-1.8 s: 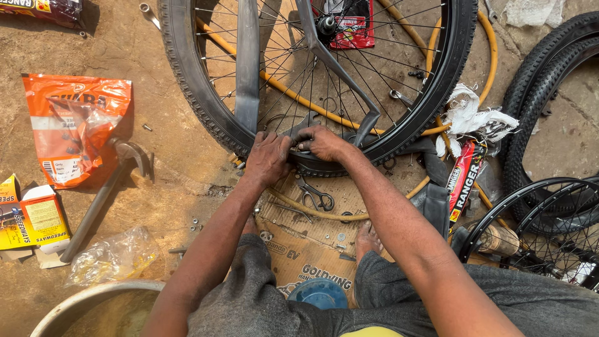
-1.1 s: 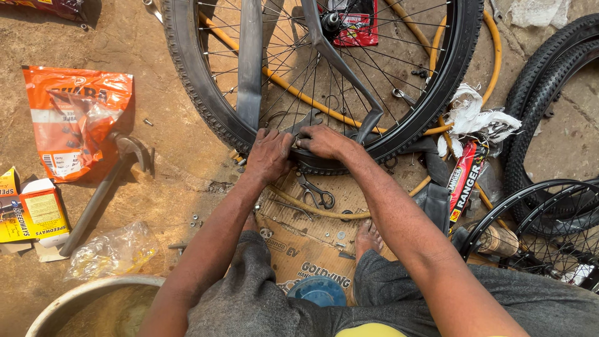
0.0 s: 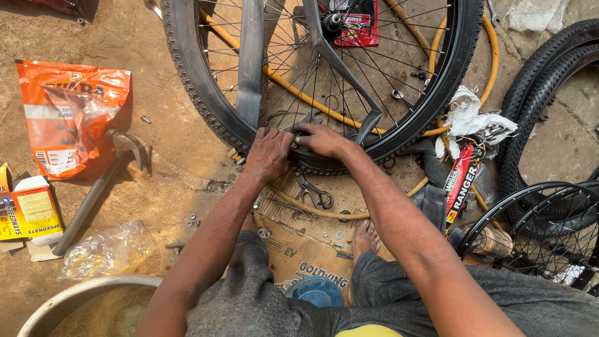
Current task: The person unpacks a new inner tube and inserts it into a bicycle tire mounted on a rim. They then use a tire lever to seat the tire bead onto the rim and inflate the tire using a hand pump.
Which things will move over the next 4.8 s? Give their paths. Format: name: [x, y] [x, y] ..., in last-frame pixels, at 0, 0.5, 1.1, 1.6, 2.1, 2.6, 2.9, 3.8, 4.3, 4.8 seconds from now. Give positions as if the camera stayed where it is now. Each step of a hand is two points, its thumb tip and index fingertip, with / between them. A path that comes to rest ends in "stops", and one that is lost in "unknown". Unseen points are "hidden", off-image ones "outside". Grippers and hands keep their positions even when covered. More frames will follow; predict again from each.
bicycle wheel with black knobby tire: [327, 36] [324, 36] [324, 28] [324, 26] [325, 24] [326, 28] [325, 30] [323, 29] [323, 24] [343, 28]
left hand: [290, 163]/[290, 140] [288, 162]/[288, 140] [290, 163]/[290, 138] [289, 166]/[297, 127] [290, 165]/[296, 125] [290, 167]/[296, 127] [290, 168]/[296, 128] [287, 168]/[299, 146] [287, 169]/[289, 142] [287, 169]/[293, 124]
right hand: [296, 143]/[295, 137] [296, 141]/[297, 131] [294, 144]/[294, 134] [296, 143]/[297, 141] [296, 143]/[297, 140] [298, 145]/[299, 140] [297, 146]/[294, 138] [322, 127]/[314, 124] [319, 127]/[311, 125] [299, 136]/[296, 131]

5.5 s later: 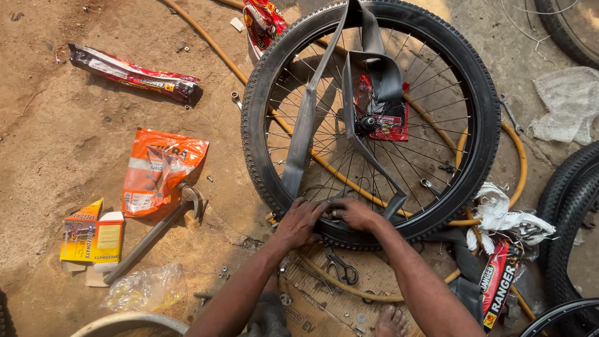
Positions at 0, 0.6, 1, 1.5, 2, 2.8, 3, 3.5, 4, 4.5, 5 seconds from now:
bicycle wheel with black knobby tire: [369, 124] [361, 124] [361, 125] [361, 123] [358, 122] [359, 124] [358, 123] [357, 130] [363, 133] [360, 126] [362, 127]
gray rubber inner tube: [353, 138] [347, 139] [348, 139] [345, 138] [339, 145] [401, 163] [407, 157] [414, 176] [421, 184] [425, 168] [429, 173]
black-handled scissors: [339, 266] [339, 266] [339, 266] [339, 266] [339, 266] [339, 266] [339, 266] [339, 266] [339, 266] [393, 256] [452, 244]
left hand: [318, 239]/[327, 200] [314, 239]/[324, 199] [314, 240]/[324, 200] [314, 238]/[317, 213] [273, 215]/[282, 189] [295, 227]/[305, 214] [292, 231]/[304, 212] [286, 219]/[291, 211] [297, 220]/[289, 217] [331, 227]/[315, 207] [322, 225]/[307, 205]
right hand: [329, 212]/[326, 206] [326, 213]/[326, 208] [323, 212]/[323, 207] [328, 205]/[331, 200] [398, 111]/[407, 108] [411, 147]/[408, 128] [340, 214]/[326, 197] [330, 231]/[316, 229] [319, 242]/[315, 229] [320, 247]/[322, 238] [446, 263]/[464, 256]

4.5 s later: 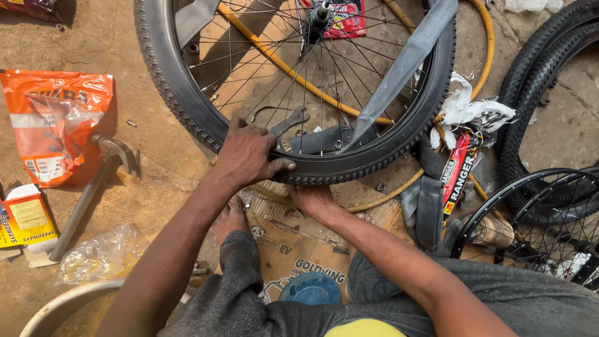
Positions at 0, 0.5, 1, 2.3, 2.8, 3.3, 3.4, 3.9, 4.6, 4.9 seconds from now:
bicycle wheel with black knobby tire: [309, 37] [312, 38] [310, 53] [310, 51] [322, 62] [312, 61] [317, 59] [318, 58] [315, 53] [312, 58]
gray rubber inner tube: [393, 82] [399, 88] [399, 116] [401, 155] [397, 188] [381, 148] [388, 142] [346, 83] [372, 101] [372, 100]
black-handled scissors: [363, 184] [425, 163] [411, 161] stops
left hand: [293, 171]/[272, 150] [283, 171]/[262, 150] [256, 189]/[258, 146] [240, 177]/[257, 142] [239, 164]/[254, 157] [246, 192]/[264, 153] [245, 190]/[262, 156] [240, 193]/[259, 152] [237, 193]/[255, 154] [239, 183]/[248, 158]
right hand: [289, 188]/[290, 178] [417, 177]/[434, 167] [319, 162]/[304, 152] [306, 181]/[299, 171] [287, 197]/[276, 172] [380, 107]/[406, 85] [386, 104]/[414, 83] [403, 82]/[408, 62] [289, 171]/[283, 158] [296, 171]/[277, 164]

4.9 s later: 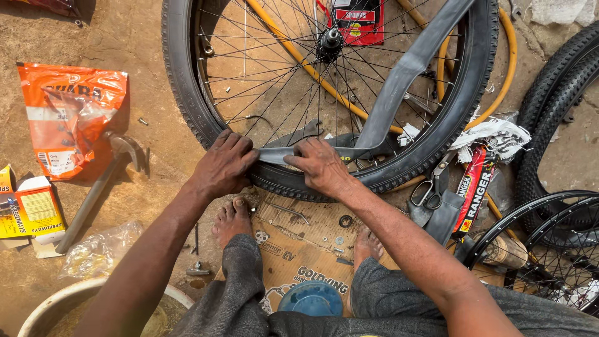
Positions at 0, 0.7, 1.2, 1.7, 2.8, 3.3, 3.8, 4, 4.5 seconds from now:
bicycle wheel with black knobby tire: [329, 47] [336, 45] [333, 55] [330, 54] [319, 44] [320, 41] [312, 39] [314, 42] [327, 47]
gray rubber inner tube: [391, 95] [378, 85] [390, 112] [383, 139] [407, 102] [397, 106] [393, 112] [393, 133] [392, 149]
left hand: [246, 176]/[257, 151] [229, 142]/[233, 137] [256, 173]/[262, 164] [262, 167]/[257, 168] [271, 162]/[275, 149] [255, 167]/[261, 157] [263, 187]/[270, 140] [267, 183]/[281, 153] [254, 171]/[264, 156]
right hand: [305, 166]/[286, 158] [310, 165]/[296, 154] [326, 179]/[303, 177] [305, 194]/[296, 178] [334, 160]/[325, 156] [291, 171]/[288, 159] [312, 165]/[310, 148] [307, 182]/[304, 159] [297, 176]/[297, 160]

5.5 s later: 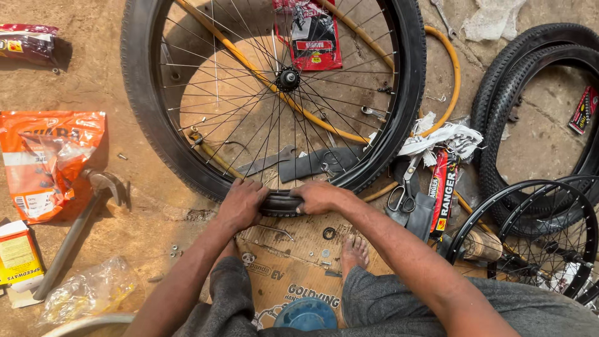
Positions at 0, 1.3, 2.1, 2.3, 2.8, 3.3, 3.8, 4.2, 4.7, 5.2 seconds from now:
bicycle wheel with black knobby tire: [281, 81] [293, 75] [288, 75] [282, 75] [286, 80] [295, 75] [295, 75] [288, 61] [497, 21] outside
gray rubber inner tube: [351, 176] hidden hidden hidden hidden hidden hidden hidden [424, 193] hidden
left hand: [259, 209]/[265, 195] [205, 165]/[194, 158] [183, 126]/[160, 119] [188, 152]/[170, 147] [216, 167]/[188, 160] [202, 153]/[187, 138] [180, 136]/[179, 121] [177, 116]/[154, 102] [424, 183]/[343, 45] [474, 141]/outside
right hand: [300, 209]/[293, 198] [267, 200]/[262, 186] [254, 193]/[259, 182] [217, 177]/[223, 165] [266, 192]/[259, 183] [252, 187]/[254, 173] [225, 183]/[220, 155] [196, 156]/[198, 135] outside outside

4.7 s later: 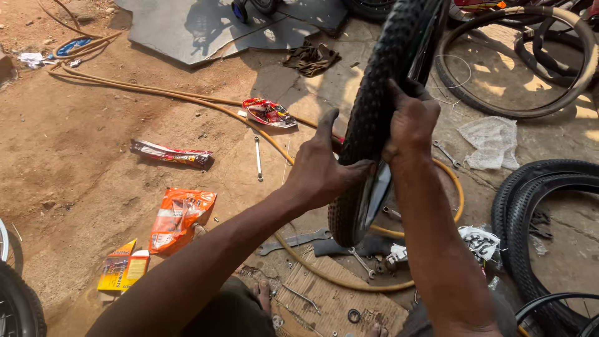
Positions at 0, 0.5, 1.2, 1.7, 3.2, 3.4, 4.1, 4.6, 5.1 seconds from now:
bicycle wheel with black knobby tire: [388, 108] [462, 127] [444, 106] [429, 111] [435, 133] [439, 133] [426, 121] [424, 114] [435, 122]
gray rubber inner tube: [379, 192] hidden hidden [358, 189] [363, 204] [367, 207] [375, 192] [377, 187] [373, 194]
left hand: [365, 172]/[327, 115] [388, 154]/[404, 101] [382, 129]/[366, 66] [359, 122]/[345, 66] [342, 162]/[332, 117] [348, 166]/[338, 117] [342, 149]/[334, 99] [347, 149]/[337, 99] [358, 163]/[360, 114]
right hand: [388, 87]/[386, 81] [484, 112]/[486, 111] [368, 148]/[355, 129] [333, 147]/[323, 136] [509, 92]/[479, 98] [528, 77]/[494, 76] [308, 169]/[311, 159] [304, 175]/[302, 158] [291, 173]/[293, 163]

